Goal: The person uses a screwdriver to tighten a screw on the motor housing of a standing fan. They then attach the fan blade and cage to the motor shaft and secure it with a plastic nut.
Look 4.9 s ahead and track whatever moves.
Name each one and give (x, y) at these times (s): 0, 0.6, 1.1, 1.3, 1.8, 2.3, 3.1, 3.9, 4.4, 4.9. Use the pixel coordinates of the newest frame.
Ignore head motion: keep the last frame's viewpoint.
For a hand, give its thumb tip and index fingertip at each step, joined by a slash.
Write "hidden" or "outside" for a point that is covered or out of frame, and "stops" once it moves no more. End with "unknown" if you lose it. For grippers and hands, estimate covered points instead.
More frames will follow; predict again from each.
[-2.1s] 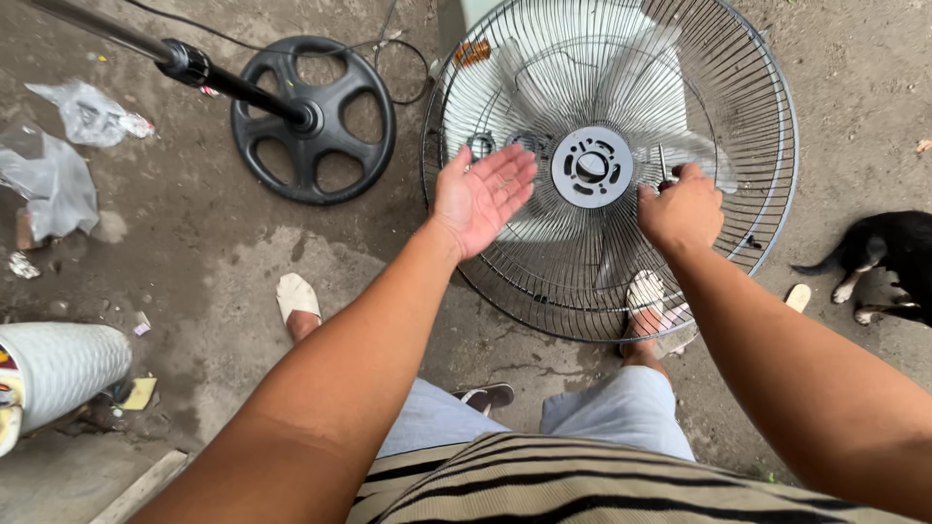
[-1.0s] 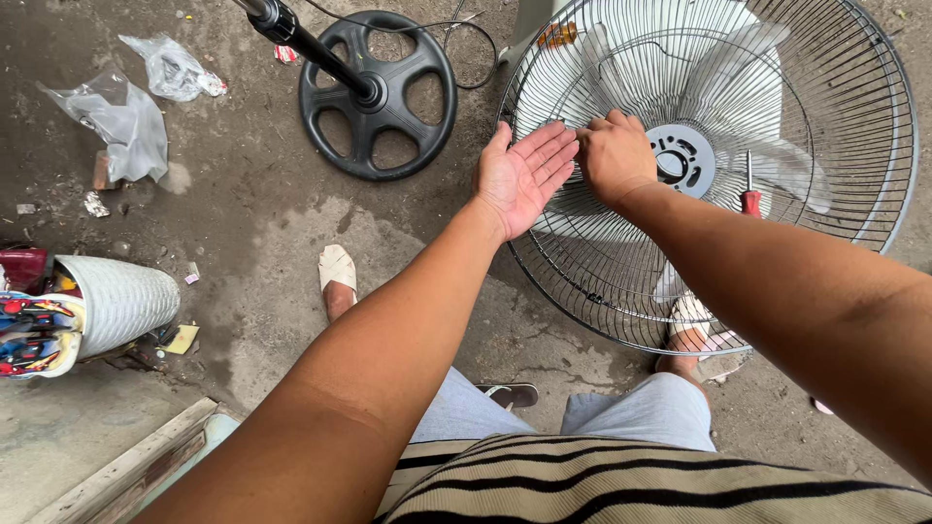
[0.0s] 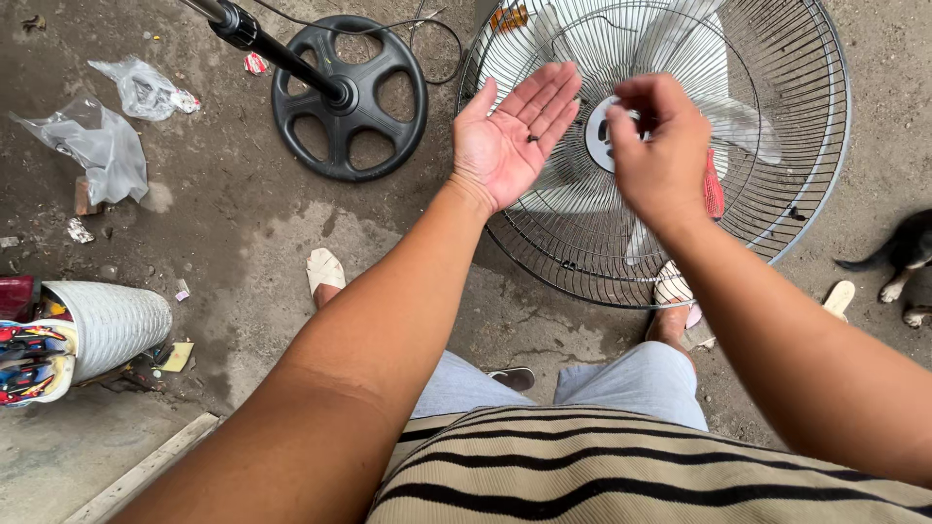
red-handled screwdriver: (711, 182) (711, 182) (711, 182) (711, 182) (711, 182) (711, 182) (711, 182) (711, 182) (705, 162) (703, 151)
small black screws: (532, 138) (512, 140) (512, 137) (520, 136) (512, 125) (508, 130) (513, 125) (515, 124) (535, 111) (531, 110)
left hand: (489, 76)/(552, 72) (456, 78)/(529, 71) (445, 76)/(528, 68) (453, 72)/(537, 70) (454, 65)/(536, 61) (448, 65)/(536, 64) (459, 64)/(547, 63) (453, 63)/(548, 59) (482, 44)/(579, 36) (490, 35)/(585, 27)
right hand: (614, 107)/(622, 96) (593, 119)/(603, 109) (583, 84)/(595, 85) (542, 113)/(559, 115) (617, 106)/(624, 103) (588, 100)/(595, 92) (614, 78)/(624, 78) (596, 62)/(606, 65) (663, 119)/(683, 115) (683, 172)/(711, 174)

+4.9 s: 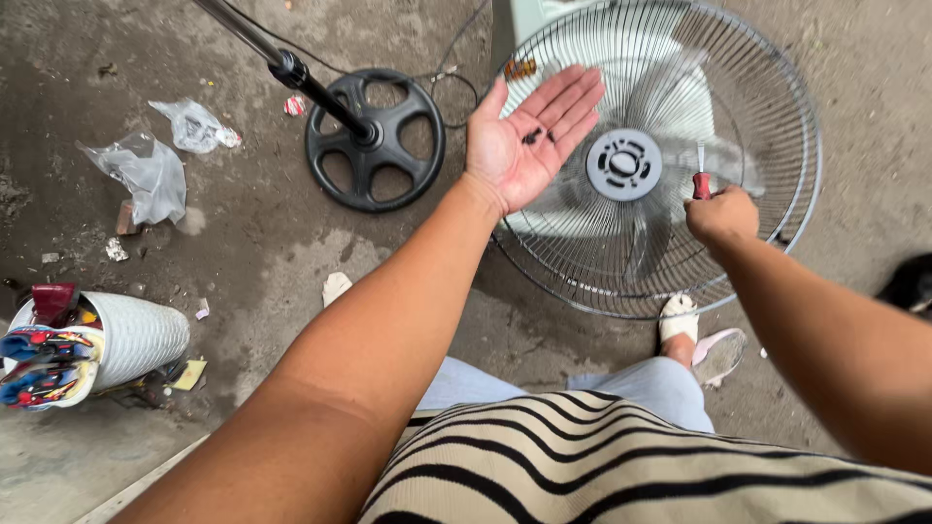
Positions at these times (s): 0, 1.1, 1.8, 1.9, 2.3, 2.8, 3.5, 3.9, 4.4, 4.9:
red-handled screwdriver: (702, 185) outside outside outside hidden outside outside outside outside outside
small black screws: (534, 137) (123, 60) outside outside outside hidden hidden hidden hidden hidden
left hand: (500, 73)/(581, 68) outside outside outside outside outside outside outside outside outside
right hand: (684, 204)/(712, 208) (74, 63)/(117, 62) outside outside outside outside outside outside outside outside

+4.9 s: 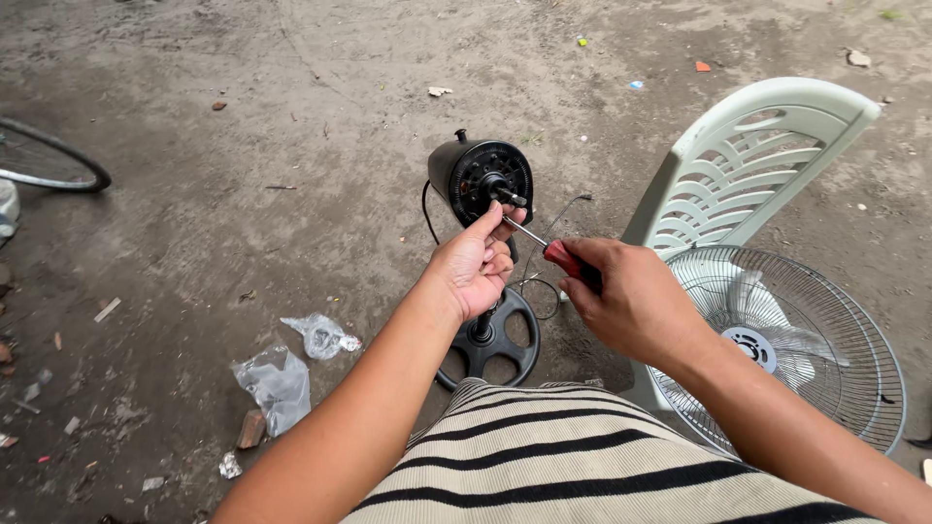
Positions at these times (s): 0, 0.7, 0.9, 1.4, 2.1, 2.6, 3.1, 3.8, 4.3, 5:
red-handled screwdriver: (561, 256) (561, 255) (558, 256) (561, 250) (546, 244) (540, 238) (554, 240) (550, 233) (554, 234) (554, 242)
left hand: (496, 204)/(507, 213) (501, 209)/(514, 215) (508, 211)/(519, 216) (510, 210)/(526, 217) (507, 209)/(520, 211) (507, 208)/(520, 214) (512, 208)/(523, 211) stops
right hand: (560, 281)/(556, 248) (561, 265)/(558, 261) (565, 255)/(554, 267) (568, 258)/(574, 262) (544, 266)/(561, 243) (538, 260)/(556, 240) (554, 264)/(567, 213) (566, 233)/(575, 244) (553, 243)/(579, 214) (547, 273)/(567, 218)

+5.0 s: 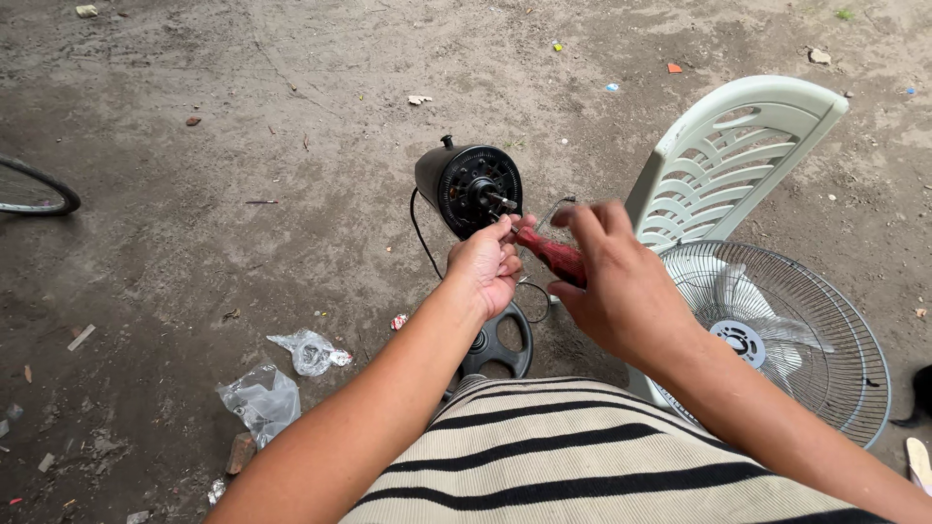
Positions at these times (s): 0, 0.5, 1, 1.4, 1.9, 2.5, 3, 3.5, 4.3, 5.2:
left hand: (505, 216)/(515, 220) (504, 215)/(515, 219) (505, 218)/(513, 222) (502, 216)/(513, 220) (506, 217)/(515, 219) (505, 219)/(516, 221) (504, 217)/(513, 219) (505, 217)/(512, 218) (506, 213)/(514, 218) (458, 208)/(479, 218)
right hand: (541, 281)/(559, 226) (554, 253)/(564, 250) (544, 277)/(559, 224) (553, 268)/(568, 243) (543, 258)/(563, 229) (553, 259)/(572, 248) (540, 274)/(559, 232) (554, 267)/(573, 249) (550, 238)/(573, 269) (611, 259)/(589, 260)

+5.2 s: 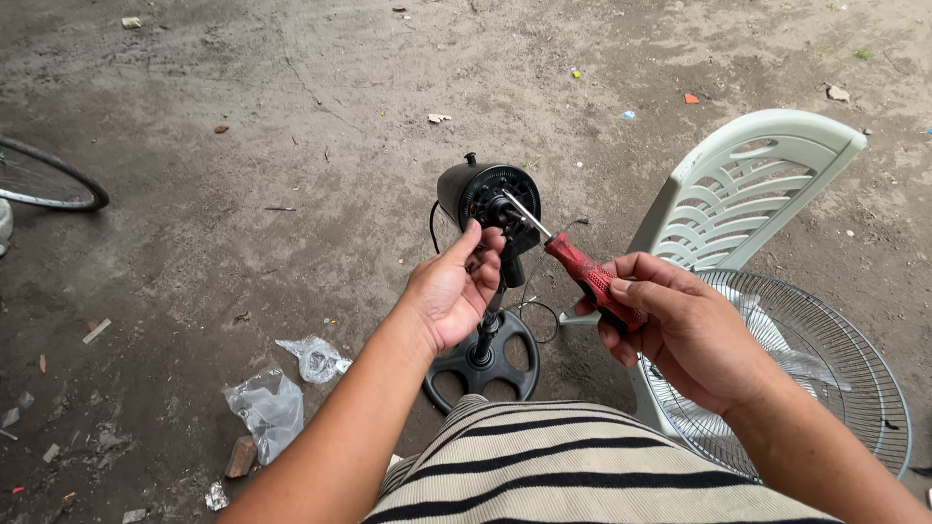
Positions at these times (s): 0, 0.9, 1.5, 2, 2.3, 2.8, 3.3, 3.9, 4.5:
red-handled screwdriver: (574, 262) (570, 268) (577, 259) (580, 261) (569, 254) (555, 236) (545, 220) (542, 218) hidden
left hand: (474, 225)/(494, 236) (467, 207)/(483, 211) (480, 210)/(502, 212) (482, 216)/(494, 233) (500, 187)/(505, 206) (501, 196)/(501, 203) (494, 213)/(499, 219) (499, 208)/(496, 217) (531, 189)/(522, 207)
right hand: (623, 282)/(601, 281) (601, 293)/(587, 281) (605, 283)/(605, 260) (613, 288)/(601, 255) (581, 284)/(587, 255) (558, 262)/(570, 252) (553, 238)/(568, 240) (538, 225)/(563, 240) (540, 194)/(576, 198)

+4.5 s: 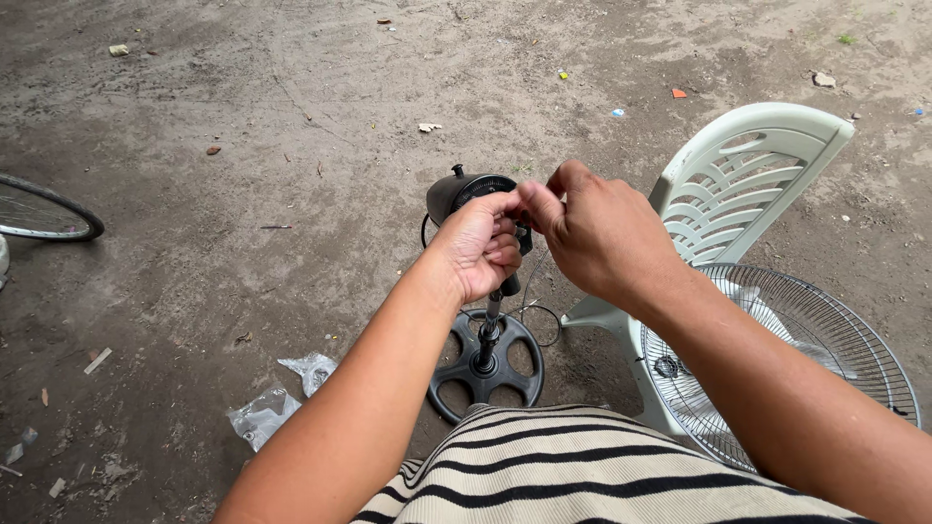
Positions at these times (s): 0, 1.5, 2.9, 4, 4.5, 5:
red-handled screwdriver: hidden (527, 202) (512, 228) (501, 221) (512, 229) (510, 221)
left hand: (516, 191)/(508, 210) (507, 224)/(518, 196) (473, 171)/(478, 180) stops
right hand: (523, 199)/(560, 200) (507, 218)/(543, 192) (514, 238)/(550, 246) (504, 230)/(530, 213) (534, 240)/(560, 249) (502, 229)/(546, 211)

